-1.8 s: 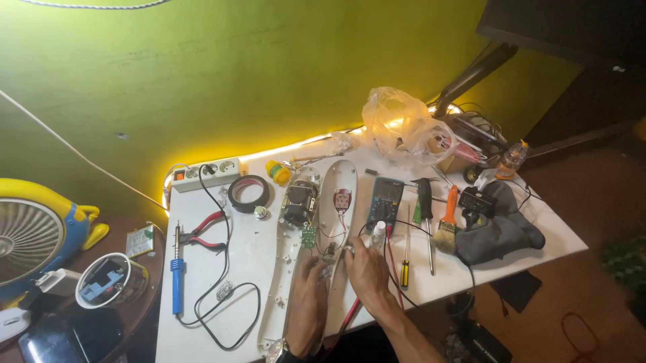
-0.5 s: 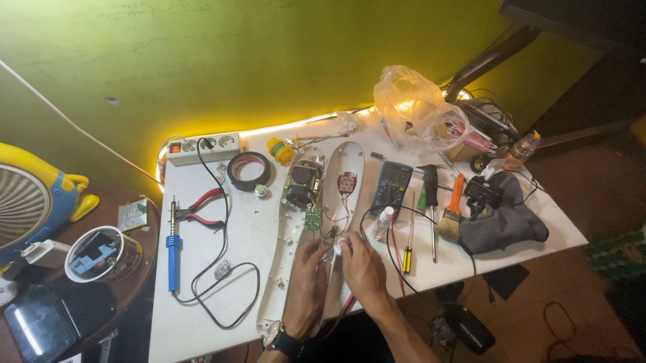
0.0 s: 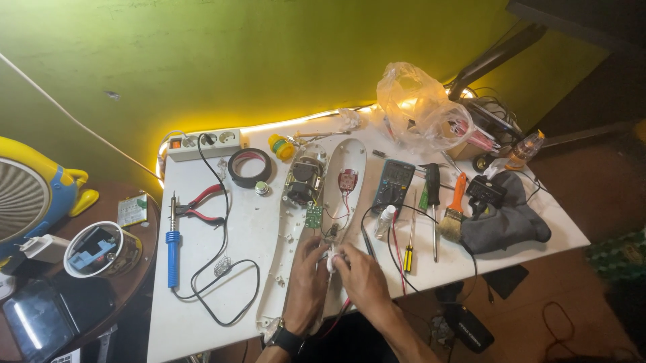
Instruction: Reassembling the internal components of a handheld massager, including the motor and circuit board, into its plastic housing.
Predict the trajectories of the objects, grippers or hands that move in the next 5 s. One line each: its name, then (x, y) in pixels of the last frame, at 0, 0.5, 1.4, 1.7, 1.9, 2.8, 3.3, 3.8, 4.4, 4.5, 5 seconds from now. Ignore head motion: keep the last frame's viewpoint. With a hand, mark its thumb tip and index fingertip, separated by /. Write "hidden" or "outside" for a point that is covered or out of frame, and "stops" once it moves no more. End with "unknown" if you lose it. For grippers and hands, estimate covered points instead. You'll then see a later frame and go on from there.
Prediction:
white massager housing half with motor: (293, 231) (293, 231) (293, 231) (293, 231) (293, 231) (293, 231) (293, 231) (296, 219) (292, 225) (292, 227) (282, 240)
white massager housing half with red board: (338, 216) (338, 217) (339, 218) (339, 218) (339, 217) (338, 224) (337, 225) (333, 234) stops
crumpled white tissue: (332, 261) (327, 278) (308, 343) (320, 318) (336, 281) (419, 230) (397, 222) (405, 225) stops
small clear spray bottle: (385, 222) (385, 222) (385, 222) (385, 222) (385, 222) (385, 222) (385, 222) (385, 222) (387, 221) (386, 219) (347, 212)
left hand: (328, 263)/(331, 246) (328, 263)/(332, 245) (323, 265)/(333, 249) (325, 265)/(332, 250) (323, 265)/(333, 248) (324, 274)/(315, 250) (323, 275)/(310, 252) (308, 231)/(274, 204) (305, 246)/(270, 208) (298, 250)/(267, 209) (283, 264)/(266, 231)
right hand: (334, 258)/(334, 260) (327, 282)/(329, 273) (312, 348)/(310, 340) (328, 315)/(331, 314) (345, 283)/(347, 279) (420, 233)/(419, 227) (397, 236)/(401, 231) (417, 235)/(419, 223) (376, 228)/(397, 196) (376, 224)/(395, 193) (340, 205)/(341, 183)

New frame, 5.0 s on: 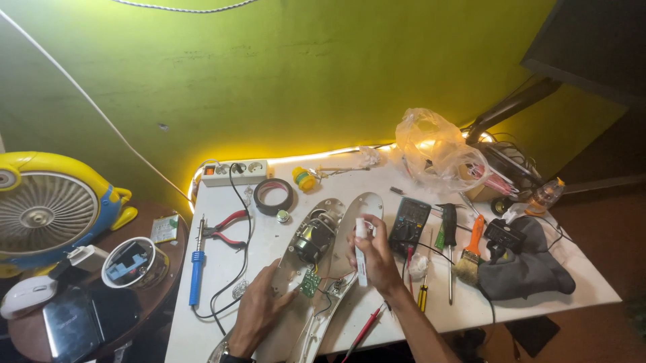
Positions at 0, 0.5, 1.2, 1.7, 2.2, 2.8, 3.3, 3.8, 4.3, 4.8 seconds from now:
white massager housing half with motor: (298, 270) (299, 270) (299, 270) (298, 272) (298, 272) (299, 271) (301, 273) (300, 274) (300, 272) (281, 262)
small clear spray bottle: (361, 247) (365, 219) (355, 218) (353, 217) (357, 226) (350, 218) (356, 218) (354, 220) (365, 219) (384, 174)
left hand: (297, 293)/(284, 260) (297, 295)/(281, 262) (297, 295)/(282, 260) (297, 296)/(282, 260) (297, 296)/(282, 260) (298, 296)/(281, 259) (298, 297)/(282, 261) (299, 297)/(284, 260) (299, 297)/(283, 260) (281, 289)/(270, 252)
right hand: (356, 240)/(357, 219) (359, 218)/(359, 197) (348, 219)/(346, 203) (349, 213)/(346, 196) (351, 208)/(349, 191) (346, 213)/(345, 199) (355, 214)/(355, 200) (355, 216)/(354, 204) (359, 221)/(365, 200) (376, 179)/(391, 157)

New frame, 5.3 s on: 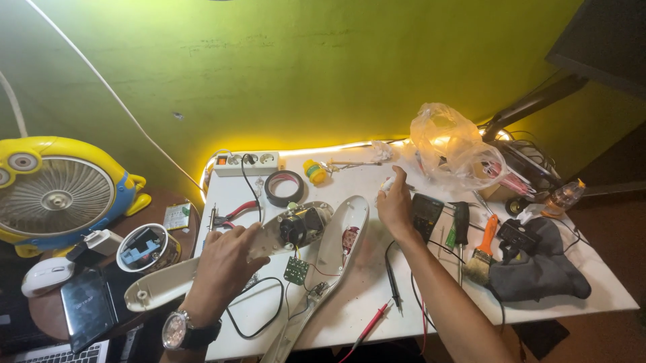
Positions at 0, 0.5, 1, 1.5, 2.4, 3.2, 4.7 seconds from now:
white massager housing half with motor: (257, 244) (280, 251) (285, 259) (284, 259) (282, 257) (282, 251) (288, 251)
crumpled white tissue: hidden hidden (425, 267) (411, 243) (327, 198) (346, 187) (328, 177)
small clear spray bottle: (388, 186) (363, 190) (350, 192) stops
left hand: (270, 264)/(262, 228) (281, 269)/(262, 241) (285, 284)/(269, 250) (284, 284)/(267, 247) (281, 279)/(268, 244) (279, 275)/(267, 241) (285, 275)/(281, 235)
right hand: (382, 193)/(394, 168) (358, 219)/(360, 209) (424, 274)/(422, 257) (415, 249)/(413, 242) (326, 200)/(330, 200) (348, 190)/(349, 189) (329, 189)/(331, 191)

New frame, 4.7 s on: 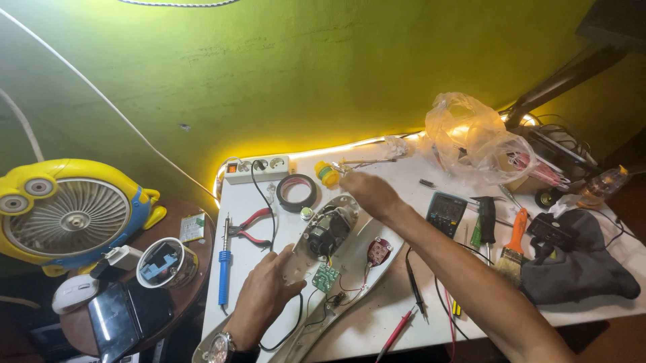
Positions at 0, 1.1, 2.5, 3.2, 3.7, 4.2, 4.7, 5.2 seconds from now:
crumpled white tissue: (342, 182) (346, 197) (345, 213) (364, 191) (356, 209) (356, 207) (351, 194) (357, 192)
left hand: (304, 287)/(297, 245) (304, 285)/(295, 248) (307, 278)/(297, 257) (307, 281)/(298, 258) (310, 287)/(298, 260) (315, 291)/(300, 257) (310, 290)/(298, 251) (310, 291)/(297, 249)
right hand: (344, 192)/(347, 194) (345, 207)/(350, 205) (341, 218)/(350, 223) (369, 189)/(365, 192) (357, 211)/(356, 209) (359, 215)/(358, 206) (351, 196)/(349, 192) (361, 201)/(357, 204)

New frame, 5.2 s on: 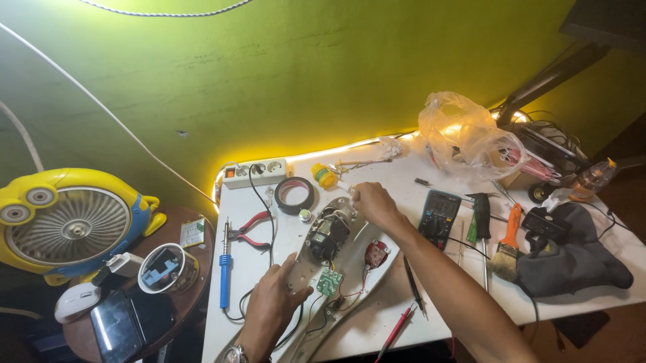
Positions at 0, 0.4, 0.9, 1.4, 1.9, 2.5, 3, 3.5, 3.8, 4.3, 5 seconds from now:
crumpled white tissue: (353, 194) (335, 204) (340, 190) (346, 176) (340, 194) (336, 202) (345, 179) (356, 189) (342, 198) (355, 192) (344, 209)
left hand: (309, 292)/(295, 251) (308, 291)/(295, 251) (315, 289)/(302, 251) (315, 289)/(301, 252) (315, 293)/(298, 254) (320, 294)/(306, 256) (316, 294)/(300, 255) (310, 290)/(295, 263) (309, 290)/(295, 267) (308, 288)/(289, 263) (310, 286)/(280, 265)
right hand: (357, 202)/(354, 206) (334, 207)/(336, 207) (339, 201)/(336, 183) (346, 180)/(351, 175) (337, 205)/(337, 192) (340, 204)/(336, 204) (349, 186)/(347, 184) (358, 190)/(357, 181) (344, 200)/(342, 197) (354, 196)/(354, 194) (349, 210)/(352, 224)

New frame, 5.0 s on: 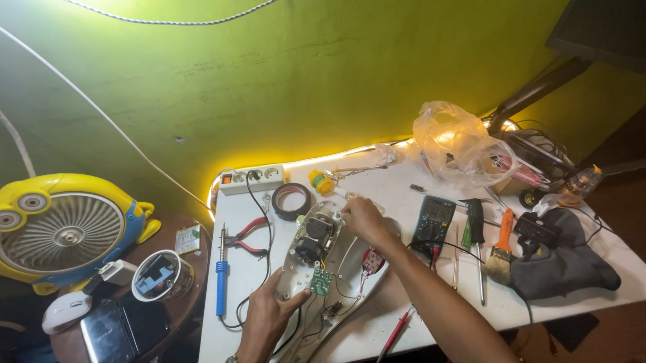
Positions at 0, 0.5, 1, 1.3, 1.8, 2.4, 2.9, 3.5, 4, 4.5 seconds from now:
crumpled white tissue: (342, 214) (345, 221) (343, 221) (343, 231) (340, 230) (337, 235) (374, 216) (412, 221) (396, 171) hidden
left hand: (310, 290)/(279, 270) (316, 295)/(297, 269) (313, 291)/(293, 267) (314, 292)/(291, 266) (315, 291)/(291, 270) (312, 291)/(289, 271) (311, 294)/(289, 276) (315, 296)/(297, 277) (315, 296)/(282, 267) (323, 295)/(293, 275)
right hand: (347, 215)/(350, 229) (350, 226)/(350, 232) (342, 227)/(344, 226) (345, 236)/(346, 243) (343, 234)/(345, 247) (340, 237)/(342, 243) (385, 214)/(370, 202) (421, 227)/(414, 217) (393, 174)/(394, 173) (376, 186)/(379, 178)

